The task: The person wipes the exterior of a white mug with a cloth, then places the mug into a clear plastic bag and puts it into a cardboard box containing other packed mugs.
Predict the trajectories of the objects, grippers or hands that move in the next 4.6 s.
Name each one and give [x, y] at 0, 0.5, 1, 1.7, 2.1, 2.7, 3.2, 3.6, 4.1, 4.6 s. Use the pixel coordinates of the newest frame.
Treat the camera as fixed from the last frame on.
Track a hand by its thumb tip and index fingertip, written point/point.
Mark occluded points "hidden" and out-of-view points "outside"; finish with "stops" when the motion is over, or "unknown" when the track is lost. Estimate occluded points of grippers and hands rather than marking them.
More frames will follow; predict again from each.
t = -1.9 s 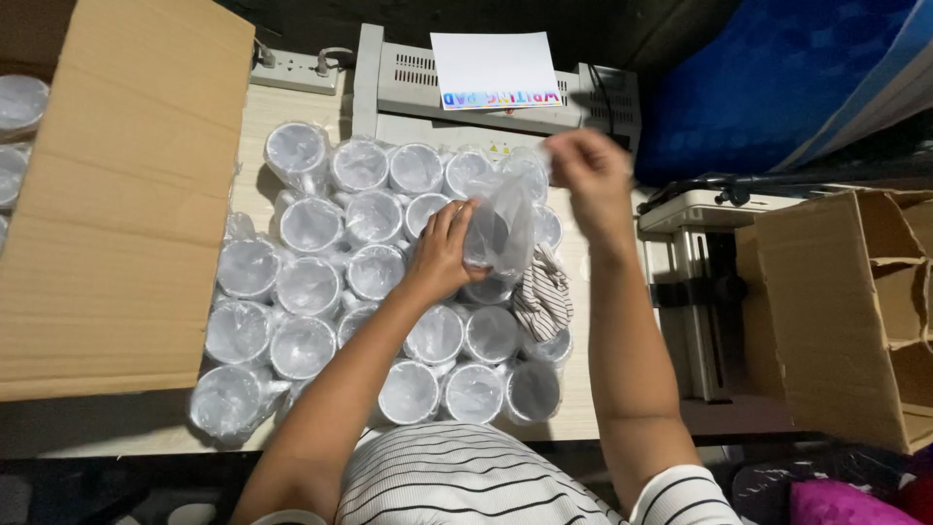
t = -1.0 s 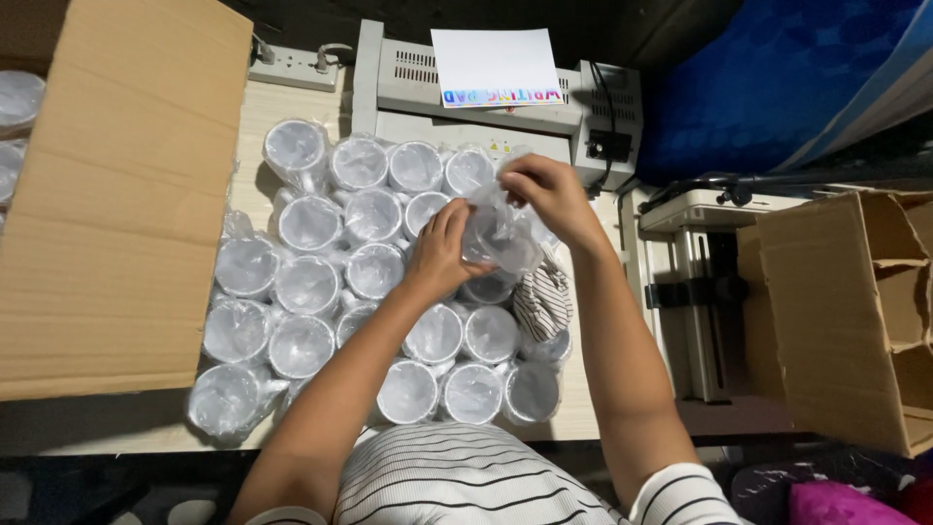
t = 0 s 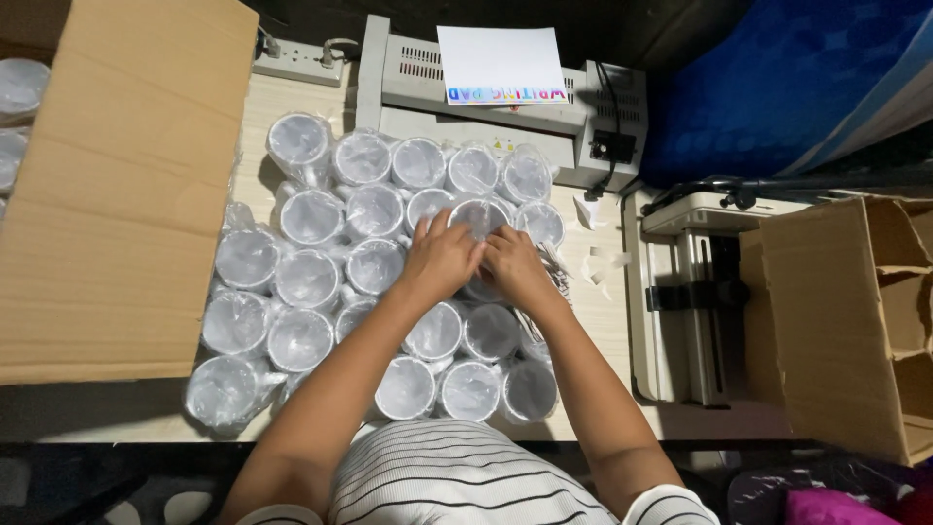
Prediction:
white mug wrapped in clear plastic: [478, 230] [482, 232] [475, 228] [440, 185] outside outside [13, 180] [69, 232] [82, 236] [110, 255]
left hand: [482, 248]/[469, 243] [485, 250]/[474, 229] [490, 263]/[467, 253] [412, 220]/[396, 163] outside outside outside [7, 213]/[33, 196] [42, 234]/[60, 239] [119, 248]/[124, 247]
right hand: [482, 268]/[482, 254] [483, 227]/[487, 176] [477, 211]/[482, 203] [465, 159]/[472, 160] outside outside outside [77, 191]/[104, 190] [89, 203]/[112, 199] [52, 230]/[82, 221]

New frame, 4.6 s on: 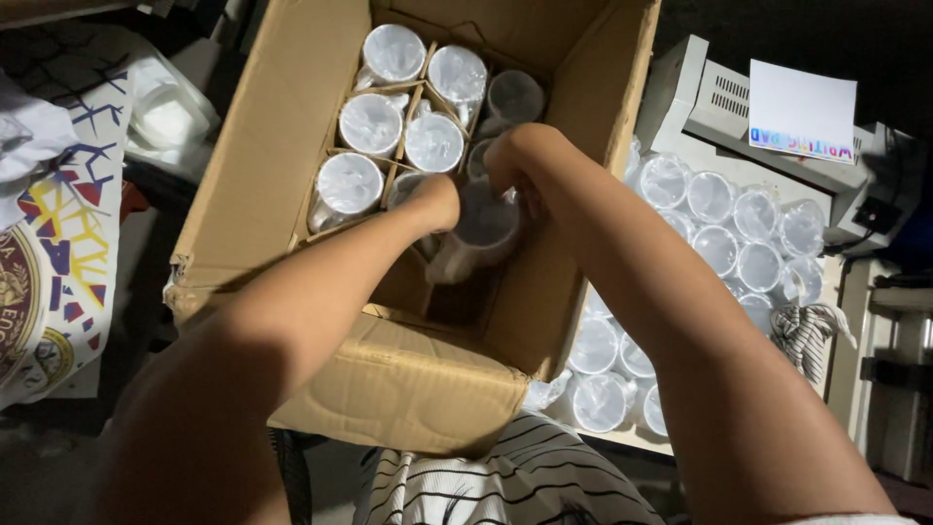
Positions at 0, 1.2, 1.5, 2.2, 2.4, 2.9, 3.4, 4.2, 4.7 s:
striped cloth: [806, 338] [806, 338] [806, 338] [806, 338] [806, 338] [806, 338] [806, 338] [806, 338] [787, 337]
left hand: [443, 211]/[440, 210] [461, 199]/[462, 199] [452, 215]/[452, 213] [493, 239]/[485, 237] [484, 254]/[483, 245] [484, 243]/[486, 232] [498, 237]/[491, 224] [621, 362]/[627, 313] [717, 426]/[716, 391]
right hand: [506, 213]/[519, 207] [472, 200]/[481, 189] [470, 196]/[483, 190] [468, 183]/[486, 181] [469, 178]/[488, 179] [467, 174]/[489, 175] [471, 150]/[482, 150] [712, 265]/[735, 243] [766, 356]/[800, 327]

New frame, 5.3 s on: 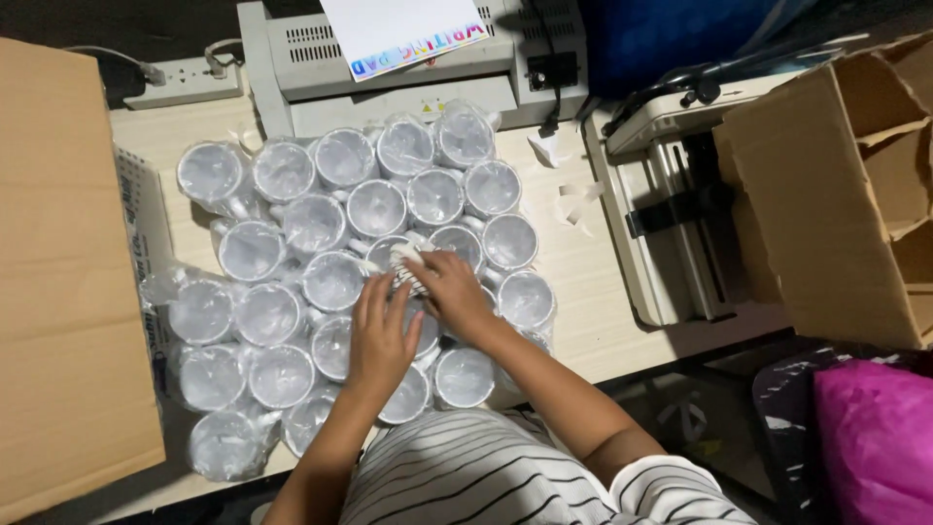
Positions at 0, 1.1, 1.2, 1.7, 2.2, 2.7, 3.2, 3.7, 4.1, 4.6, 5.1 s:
white ceramic mug: [464, 137] [466, 137] [469, 135] [489, 118] [426, 219] [405, 233] [441, 261] [401, 243] [393, 228] [395, 226] [387, 233]
clear plastic bag: [464, 130] [465, 129] [467, 128] [487, 112] [419, 215] [428, 236] [421, 256] [372, 263] [355, 241] [358, 247] [381, 279]
striped cloth: [411, 268] [410, 272] [412, 272] [419, 279] [416, 324] stops
left hand: [419, 313]/[405, 280] [476, 275]/[472, 253] [476, 274]/[471, 253] [473, 273]/[468, 250] [418, 242]/[375, 201] [365, 248]/[397, 230] [399, 271]/[399, 220] [359, 247]/[378, 214] [342, 237]/[377, 224] [344, 241]/[375, 222] [328, 246]/[378, 229]
right hand: [431, 300]/[405, 259] [478, 127]/[487, 121] [482, 126]/[488, 123] [517, 107]/[520, 99] [461, 208]/[460, 193] [483, 215]/[472, 198] [454, 198]/[451, 198] [439, 258]/[427, 214] [451, 290]/[449, 280] [455, 246]/[458, 227] [483, 243]/[474, 218]

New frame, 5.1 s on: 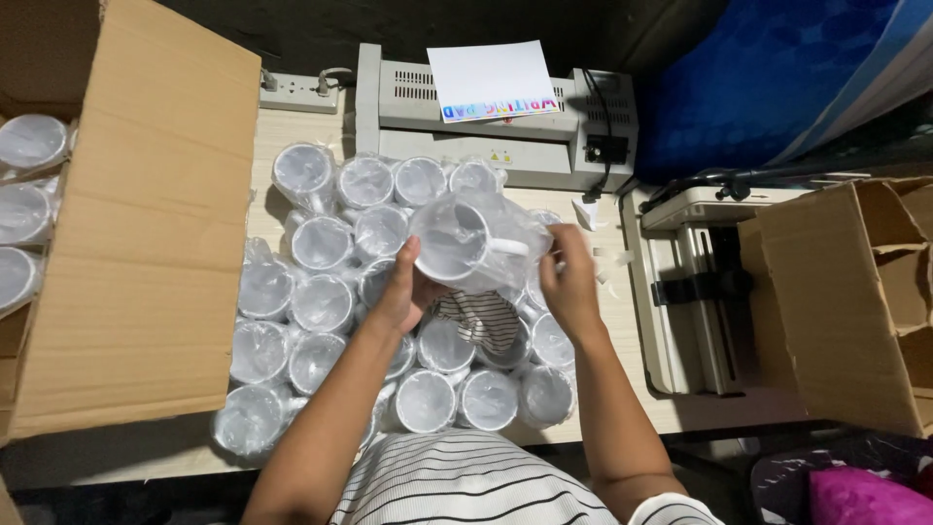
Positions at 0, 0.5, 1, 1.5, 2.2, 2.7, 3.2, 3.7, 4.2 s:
white ceramic mug: [453, 241] [499, 258] [540, 239] [523, 248] [513, 251] [426, 262] [428, 251] [441, 233] [460, 244]
clear plastic bag: [496, 242] [478, 248] [476, 216] [455, 187] [479, 190] stops
striped cloth: [483, 319] [483, 319] [483, 319] [483, 319] [483, 319] [483, 319] [494, 291] [481, 246] [508, 256]
left hand: [409, 237]/[444, 237] [465, 259]/[451, 222] [433, 220]/[430, 214] [418, 225]/[409, 210] [437, 240]/[430, 235] [368, 235]/[418, 233] [371, 227]/[421, 222] [408, 223]/[458, 222] [417, 220]/[427, 224]
right hand: [536, 263]/[532, 240] [521, 251]/[518, 261] [575, 232]/[564, 231] [557, 235]/[552, 246] [539, 234]/[537, 236] [495, 248]/[481, 227] [520, 305]/[524, 278] [457, 308]/[479, 260] [435, 328]/[448, 263]

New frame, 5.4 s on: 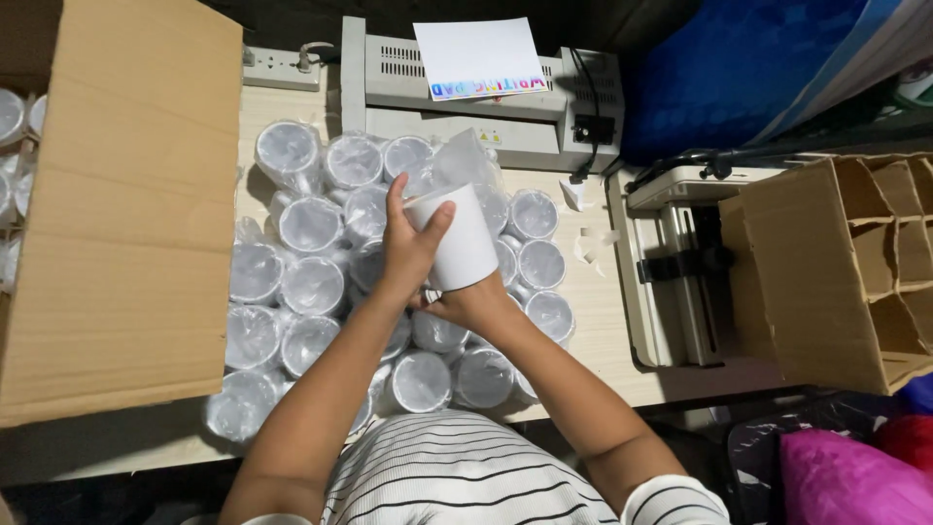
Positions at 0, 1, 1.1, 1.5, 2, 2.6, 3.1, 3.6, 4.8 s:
white ceramic mug: [455, 236] [420, 211] [420, 210] [423, 204] [442, 220] [459, 222] [450, 224] [456, 218] [443, 181]
striped cloth: [432, 295] [502, 254] [528, 236] [467, 232] [463, 259] [459, 291] [448, 296] hidden [471, 237]
left hand: [443, 208]/[405, 178] [358, 184]/[408, 181] [357, 184]/[411, 180] [372, 183]/[422, 181] [425, 201]/[382, 163] [400, 195]/[407, 165] [423, 216]/[396, 164] [380, 186]/[401, 168] [399, 164]/[435, 161]
right hand: [410, 304]/[418, 246] [522, 263]/[498, 236] [538, 257]/[530, 233] [485, 249]/[481, 239] [419, 301]/[413, 245] [493, 282]/[451, 226] [444, 310]/[422, 251] [420, 312]/[425, 230] [466, 247]/[450, 220]

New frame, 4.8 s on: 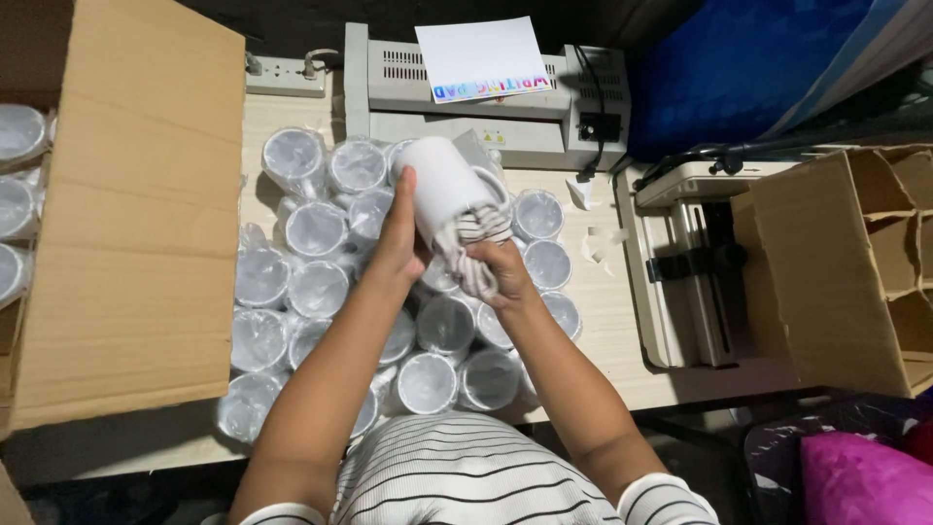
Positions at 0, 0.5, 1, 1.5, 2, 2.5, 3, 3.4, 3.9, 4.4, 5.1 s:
white ceramic mug: [445, 190] [418, 191] [423, 184] [439, 199] [452, 204] [459, 224] [480, 211] [449, 202] [433, 197] [447, 223] [483, 240]
striped cloth: [472, 245] [542, 219] [488, 227] [466, 253] [449, 274] [477, 291] [543, 213] [536, 219] [579, 192] [486, 189] [536, 260]
left hand: [402, 174]/[438, 171] [365, 169]/[423, 162] [371, 169]/[419, 162] [433, 198]/[375, 150] [410, 197]/[418, 167] [414, 218]/[443, 173] [445, 237]/[442, 209] [434, 237]/[426, 208] [425, 232]/[400, 196] [453, 268]/[428, 208] [441, 240]/[423, 201]
right hand: [467, 255]/[452, 228] [556, 234]/[549, 202] [487, 255]/[501, 234] [427, 277]/[423, 245] [468, 248]/[447, 215] [505, 238]/[458, 215] [525, 217]/[509, 203] [591, 183]/[538, 171] [623, 201]/[576, 185] [477, 232]/[467, 192] [525, 205]/[484, 206]

